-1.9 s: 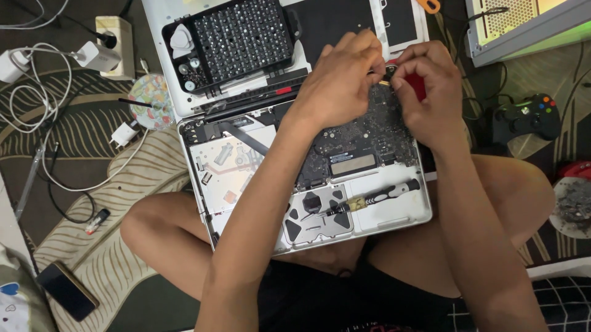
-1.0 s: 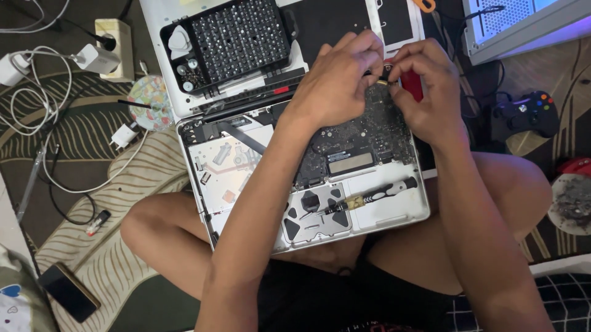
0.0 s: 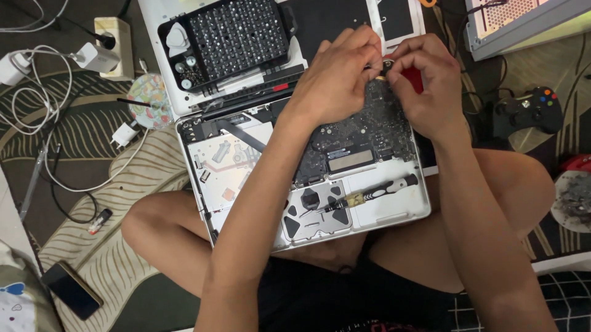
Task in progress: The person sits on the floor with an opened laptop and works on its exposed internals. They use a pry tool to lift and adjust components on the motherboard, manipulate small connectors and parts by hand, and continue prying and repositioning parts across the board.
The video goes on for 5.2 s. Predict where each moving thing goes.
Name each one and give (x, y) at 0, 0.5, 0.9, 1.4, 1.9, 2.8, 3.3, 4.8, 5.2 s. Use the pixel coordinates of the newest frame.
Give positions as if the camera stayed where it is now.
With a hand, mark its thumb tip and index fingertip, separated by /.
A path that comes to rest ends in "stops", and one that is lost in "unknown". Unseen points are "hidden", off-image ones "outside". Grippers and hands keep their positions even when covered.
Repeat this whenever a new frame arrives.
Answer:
small orange-handled brush tool: (428, 2) (428, 2) (428, 2) (428, 2) (428, 2) (428, 2) (428, 2) (368, 110) (308, 179)
left hand: (361, 78)/(364, 83) (361, 78)/(369, 79) (360, 78)/(366, 80) (358, 80)/(372, 71) (352, 76)/(376, 73) (351, 89)/(374, 71) (240, 100)/(229, 105) (234, 108)/(226, 98) (248, 108)/(233, 94)
right hand: (393, 77)/(393, 79) (394, 77)/(395, 82) (393, 76)/(394, 78) (398, 85)/(398, 78) (394, 93)/(386, 82) (412, 53)/(404, 37) (415, 12)/(427, 27) (398, 50)/(403, 44) (334, 123)/(335, 125)

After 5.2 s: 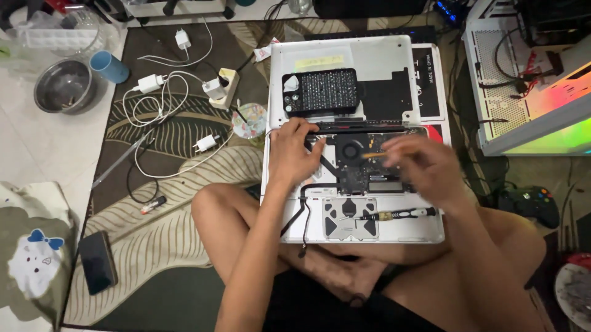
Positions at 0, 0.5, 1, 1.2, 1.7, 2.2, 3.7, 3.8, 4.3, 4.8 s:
small orange-handled brush tool: (390, 153) (372, 190) (567, 266) (577, 292) (548, 306) (546, 301) (549, 249) (556, 250) (398, 167) (363, 183)
right hand: (390, 156)/(390, 158) (377, 189)/(373, 185) (590, 250)/(581, 258) (573, 258)/(564, 266) (530, 278)/(533, 283) (526, 276)/(531, 282) (532, 233)/(534, 248) (551, 226)/(542, 239) (392, 166)/(387, 170) (361, 193)/(355, 184)

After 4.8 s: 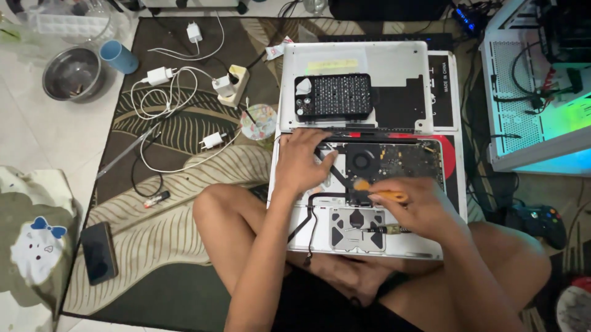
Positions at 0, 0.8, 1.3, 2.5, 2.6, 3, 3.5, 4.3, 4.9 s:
small orange-handled brush tool: (382, 191) (392, 196) (400, 190) (413, 168) (415, 170) (411, 164) (413, 164) (429, 161) (435, 157)
right hand: (376, 200)/(370, 190) (386, 202)/(380, 199) (391, 197)/(388, 192) (404, 172)/(400, 172) (407, 171)/(403, 176) (404, 169)/(400, 165) (406, 168)/(401, 166) (419, 159)/(413, 166) (434, 152)/(424, 157)

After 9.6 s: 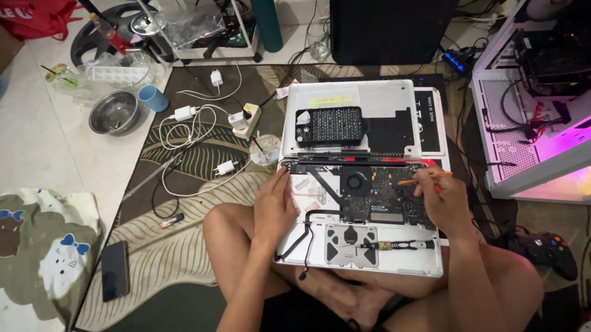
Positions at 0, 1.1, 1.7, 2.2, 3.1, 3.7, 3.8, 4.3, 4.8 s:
small orange-handled brush tool: (425, 179) (443, 172) (450, 177) (446, 199) (440, 197) (441, 190) (443, 182) (436, 192) (435, 186)
left hand: (289, 193)/(289, 173) (290, 190)/(294, 181) (300, 185)/(299, 180) (332, 177)/(330, 168) stops
right hand: (421, 173)/(414, 183) (439, 168)/(430, 177) (445, 175)/(438, 188) (440, 194)/(441, 211) (434, 187)/(438, 214) (435, 183)/(435, 205) (436, 178)/(433, 195) (428, 190)/(423, 195) (421, 183)/(418, 186)

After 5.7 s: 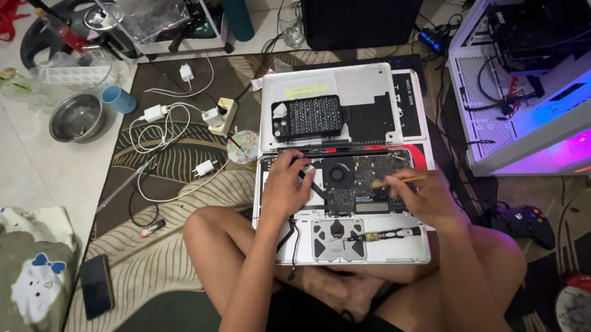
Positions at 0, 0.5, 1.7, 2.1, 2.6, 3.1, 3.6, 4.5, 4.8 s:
small orange-handled brush tool: (400, 181) (406, 165) (399, 180) (390, 193) (373, 192) (357, 202) (348, 188) (351, 175) (367, 167)
right hand: (389, 180)/(387, 190) (395, 164)/(391, 165) (389, 181)/(389, 202) (381, 188)/(384, 205) (366, 197)/(361, 202) (353, 209)/(345, 210) (343, 197)/(336, 193) (346, 175)/(338, 176) (360, 169)/(353, 172)

